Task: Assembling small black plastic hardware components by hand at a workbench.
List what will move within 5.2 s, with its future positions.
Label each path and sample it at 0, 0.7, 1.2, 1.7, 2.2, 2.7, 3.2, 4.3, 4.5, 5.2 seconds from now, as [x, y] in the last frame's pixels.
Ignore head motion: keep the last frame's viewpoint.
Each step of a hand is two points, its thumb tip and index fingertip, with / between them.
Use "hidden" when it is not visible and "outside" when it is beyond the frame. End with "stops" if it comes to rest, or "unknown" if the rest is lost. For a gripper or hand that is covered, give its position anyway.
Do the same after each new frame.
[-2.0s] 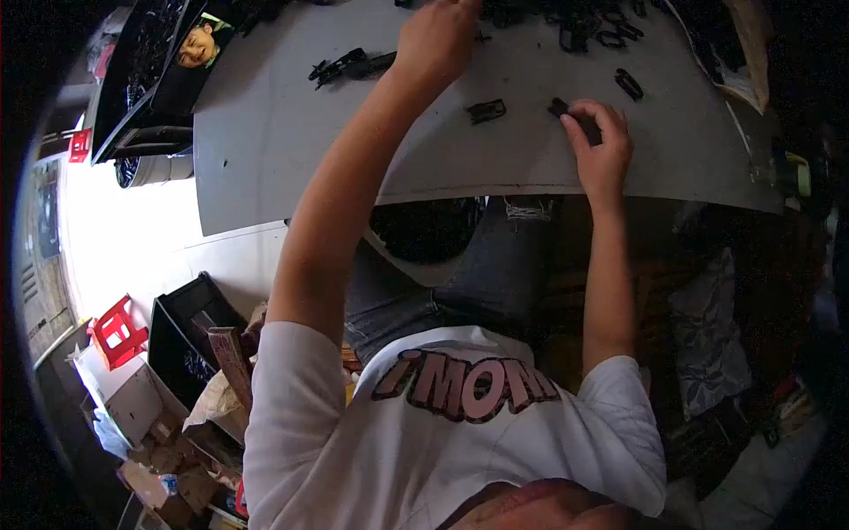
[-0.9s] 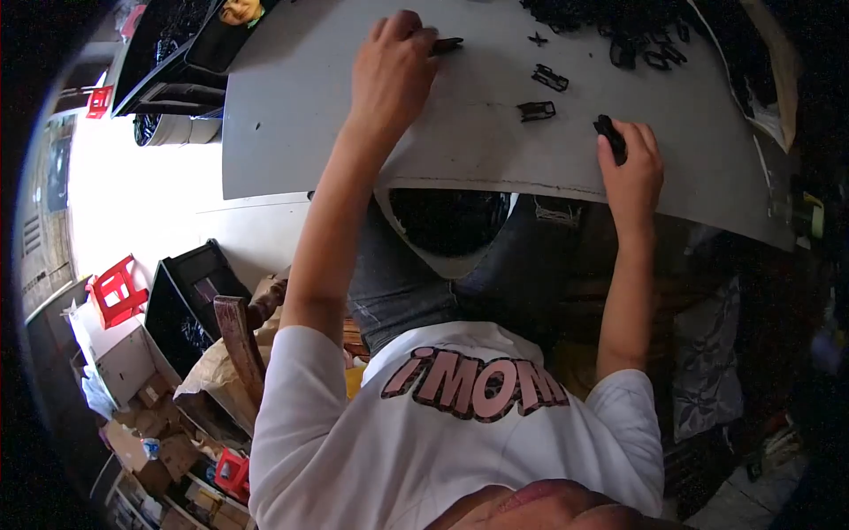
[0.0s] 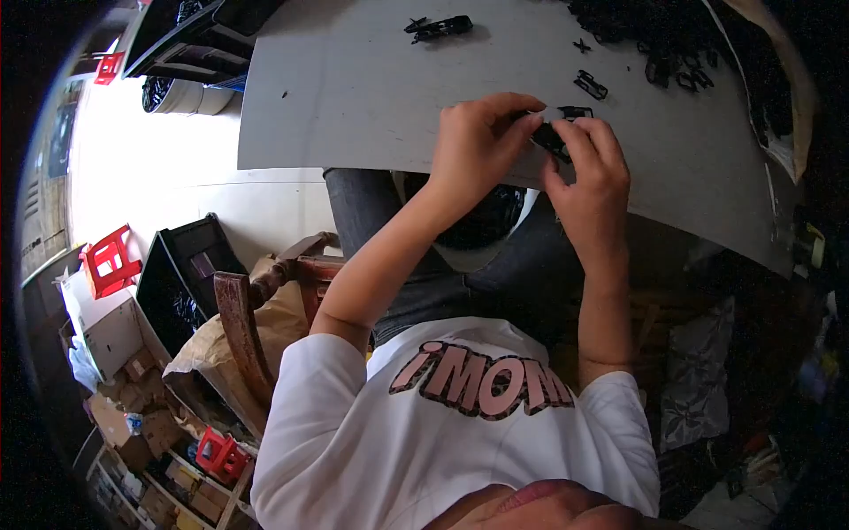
long black plastic body: [520, 123] [471, 130] hidden hidden hidden hidden hidden hidden hidden hidden
long black plastic body: [444, 28] [444, 28] [450, 24] [495, 116] [498, 119] [510, 124] [501, 128] [547, 143] [546, 142] [561, 122]
black plastic frame clip: [576, 114] [576, 114] [576, 114] [576, 114] [570, 114] [538, 127] [526, 137] hidden hidden hidden
black plastic frame clip: [547, 135] [484, 153] hidden hidden hidden hidden hidden hidden hidden hidden
black plastic frame clip: hidden hidden [651, 99] [633, 131] [590, 132] [555, 145] [539, 146] hidden hidden hidden
black plastic frame clip: hidden hidden [641, 84] [641, 89] [641, 89] [641, 89] [641, 89] [595, 132] [587, 131] [596, 128]
left hand: [535, 124]/[536, 108] [500, 118]/[497, 114] [444, 30]/outside [498, 122]/[501, 92] [499, 130]/[504, 102] [518, 132]/[520, 109] [511, 134]/[519, 115] [592, 123]/[591, 120] [584, 119]/[583, 115] [586, 110]/[590, 101]
right hand: [554, 155]/[559, 123] [626, 77]/[630, 75] [661, 99]/[657, 99] [652, 132]/[660, 131] [575, 122]/[572, 99] [543, 140]/[541, 110] [539, 146]/[546, 139] [602, 143]/[588, 121] [576, 142]/[590, 116] [595, 143]/[606, 123]

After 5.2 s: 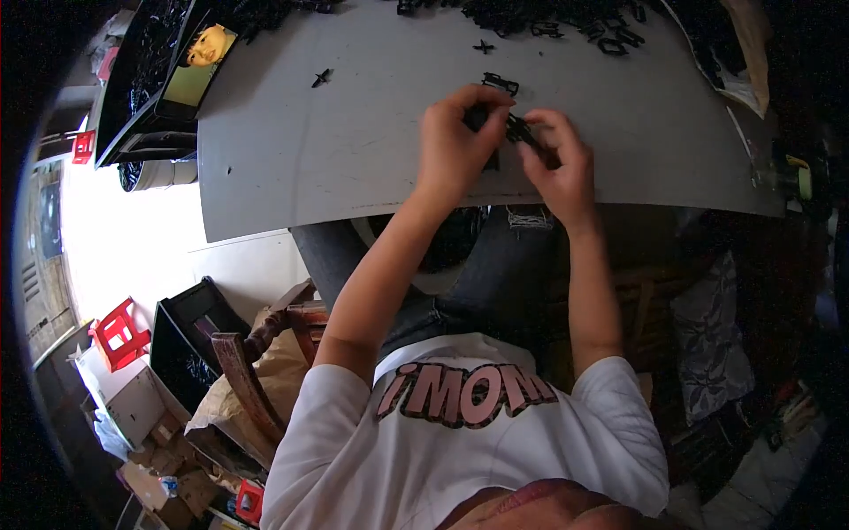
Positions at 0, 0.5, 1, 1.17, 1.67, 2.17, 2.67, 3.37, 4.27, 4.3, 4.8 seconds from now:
black plastic frame clip: [539, 146] [538, 137] [552, 139] [568, 137] [569, 138] [569, 138] [569, 138] [565, 122] [544, 116] stops
black plastic frame clip: hidden hidden hidden hidden hidden [602, 129] [616, 152] [633, 162] [621, 158] [613, 153] [563, 131]
long black plastic body: hidden hidden hidden hidden hidden [395, 13] [400, 100] [456, 178] [462, 171] stops
left hand: [503, 112]/[506, 102] [504, 134]/[512, 111] [491, 137]/[497, 117] [495, 139]/[500, 118] [426, 77]/[428, 59] [387, 29]/[382, 15] [387, 118]/[390, 96] [445, 168]/[461, 168] [448, 169]/[465, 162] stops
right hand: [522, 143]/[528, 119] [538, 142]/[533, 119] [557, 126]/[556, 116] [560, 112]/[568, 103] [615, 44]/[619, 32] [644, 116]/[634, 102] [626, 141]/[620, 134] [560, 132]/[563, 106] [617, 165]/[617, 139] [610, 159]/[609, 133] [556, 125]/[550, 102]

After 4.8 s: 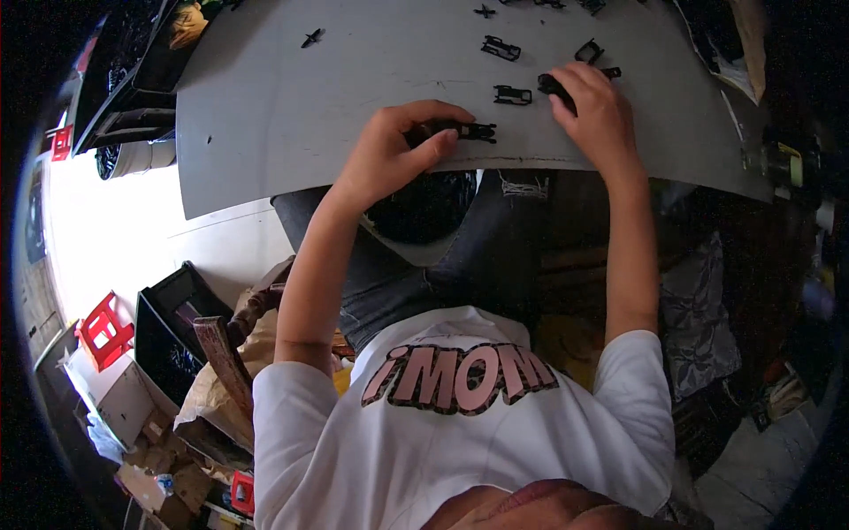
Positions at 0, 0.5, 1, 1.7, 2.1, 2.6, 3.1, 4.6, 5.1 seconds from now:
black plastic frame clip: [512, 95] [512, 95] [512, 95] [512, 95] [512, 95] [512, 95] [512, 95] [498, 97] [463, 155]
black plastic frame clip: [549, 85] [483, 136] [474, 151] hidden hidden hidden hidden hidden hidden
black plastic frame clip: [565, 98] [503, 148] [493, 157] hidden hidden hidden hidden hidden hidden
black plastic frame clip: [608, 73] [608, 73] [608, 73] [609, 82] [602, 95] [599, 90] [594, 99] [527, 110] [485, 161]
long black plastic body: [460, 131] [451, 139] [442, 144] hidden hidden hidden hidden hidden hidden
long black plastic body: hidden hidden hidden hidden hidden hidden hidden [439, 232] [428, 163]
long black plastic body: hidden hidden hidden hidden hidden [405, 43] [420, 61] stops
left hand: [449, 135]/[464, 121] [458, 149]/[470, 116] [451, 153]/[472, 106] [361, 8]/outside outside [354, 16]/outside [369, 60]/[353, 20] [441, 239]/[445, 216] [440, 181]/[436, 147]
right hand: [556, 93]/[551, 70] [491, 148]/[484, 118] [472, 174]/[482, 164] [605, 77]/[627, 71] [596, 94]/[616, 85] [601, 95]/[612, 79] [594, 106]/[607, 93] [518, 104]/[503, 79] [490, 167]/[468, 138]

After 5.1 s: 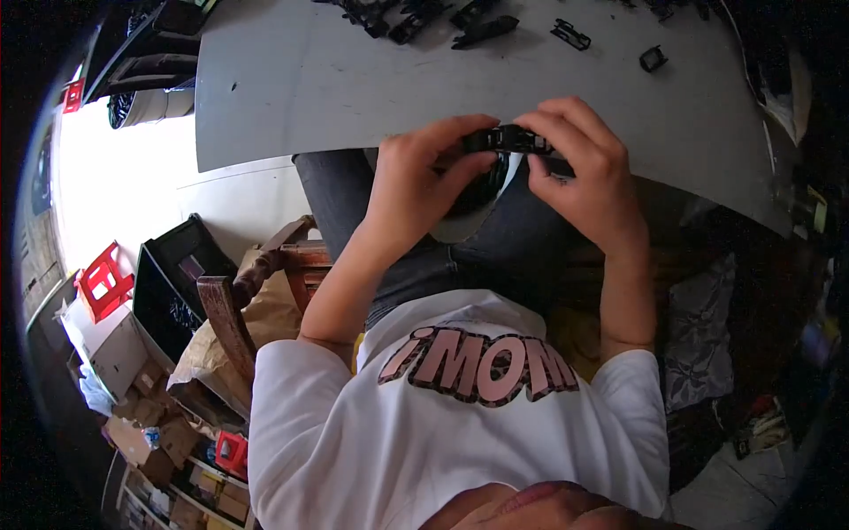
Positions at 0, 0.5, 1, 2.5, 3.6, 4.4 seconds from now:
black plastic frame clip: [517, 138] [530, 153] [541, 144] hidden hidden hidden
black plastic frame clip: [653, 58] [653, 58] [653, 58] [581, 48] hidden hidden
long black plastic body: [478, 140] [494, 143] [508, 128] hidden hidden hidden
long black plastic body: [486, 32] [486, 32] [486, 32] [492, 82] [483, 162] hidden
left hand: [488, 161]/[489, 125] [510, 158]/[512, 125] [518, 134]/[538, 115] [480, 95]/[477, 68] [471, 160]/[494, 131] [449, 75]/[456, 21]
right hand: [542, 155]/[527, 122] [526, 174]/[539, 132] [536, 163]/[550, 147] [565, 41]/[578, 25] [495, 179]/[509, 159] [753, 52]/[769, 70]

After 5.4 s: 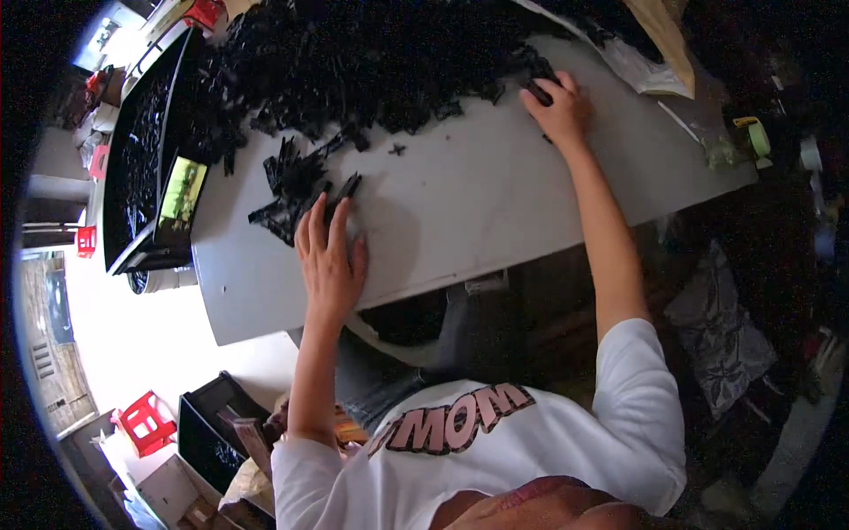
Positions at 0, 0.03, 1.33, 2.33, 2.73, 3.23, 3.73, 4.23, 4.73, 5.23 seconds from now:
long black plastic body: [345, 192] [345, 192] [392, 211] [384, 265] [389, 262] [388, 274] [389, 274] [390, 269] [380, 273] [360, 279]
black plastic open frame: hidden hidden [424, 195] [376, 185] stops
black plastic frame clip: hidden hidden [418, 244] [418, 244] [418, 244] [423, 247] [422, 236] [421, 244] [407, 270] hidden
black plastic open frame: hidden hidden hidden [452, 144] [472, 219] [481, 220] [450, 235] [433, 249] [418, 270] hidden
left hand: [352, 239]/[343, 200] [350, 239]/[341, 201] [401, 220]/[393, 200] [386, 264]/[381, 244] [391, 271]/[388, 248] [389, 281]/[383, 260] [391, 281]/[388, 263] [392, 278]/[388, 258] [388, 279]/[385, 251] [367, 261]/[371, 255]
right hand: [523, 90]/[539, 79] [510, 98]/[527, 84] [438, 195]/[425, 171] [444, 143]/[453, 121] [481, 218]/[486, 199] [432, 241]/[432, 225] [444, 237]/[453, 217] [425, 252]/[427, 229] [404, 286]/[407, 268] [443, 140]/[448, 125]

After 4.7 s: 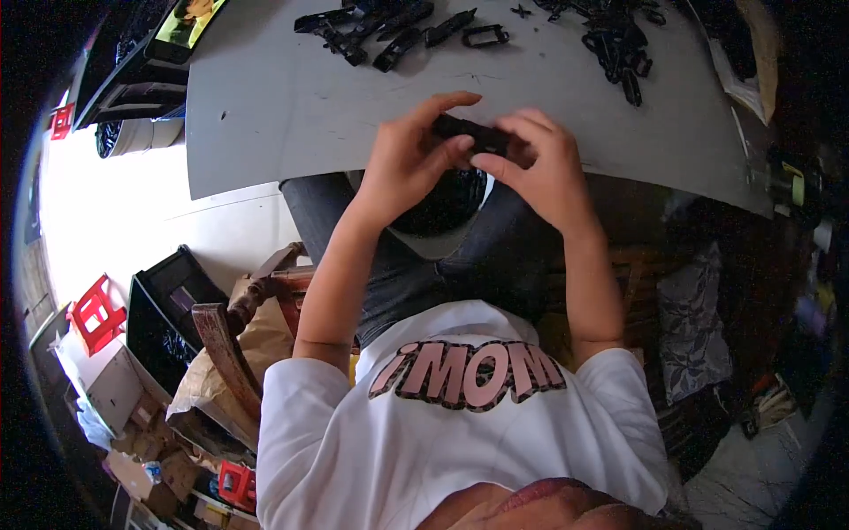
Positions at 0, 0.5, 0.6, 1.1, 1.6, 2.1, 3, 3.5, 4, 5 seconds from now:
long black plastic body: [462, 131] [435, 130] [441, 117] hidden hidden hidden hidden hidden hidden hidden
long black plastic body: [450, 26] [450, 26] [450, 26] [454, 41] [459, 58] [465, 92] [448, 107] [455, 119] [434, 121] [375, 113]
black plastic open frame: [484, 36] [484, 36] [484, 36] [484, 36] [517, 93] [567, 75] [506, 112] [513, 126] hidden hidden
black plastic frame clip: hidden hidden hidden [544, 62] [543, 58] [546, 68] [486, 104] [491, 120] [463, 123] hidden
left hand: [469, 141]/[475, 109] [450, 112]/[457, 107] [454, 115]/[466, 104] [443, 48]/[446, 32] [437, 76]/[431, 61] [461, 119]/[439, 91] [464, 119]/[463, 89] [464, 127]/[472, 93] [428, 116]/[443, 104] [400, 117]/[398, 103]
right hand: [479, 157]/[490, 138] [571, 30]/[578, 20] [561, 9]/outside [561, 90]/[544, 66] [511, 104]/[510, 72] [550, 75]/[573, 61] [491, 118]/[485, 82] [476, 139]/[492, 126] [494, 95]/[490, 91] [535, 55]/[543, 51]

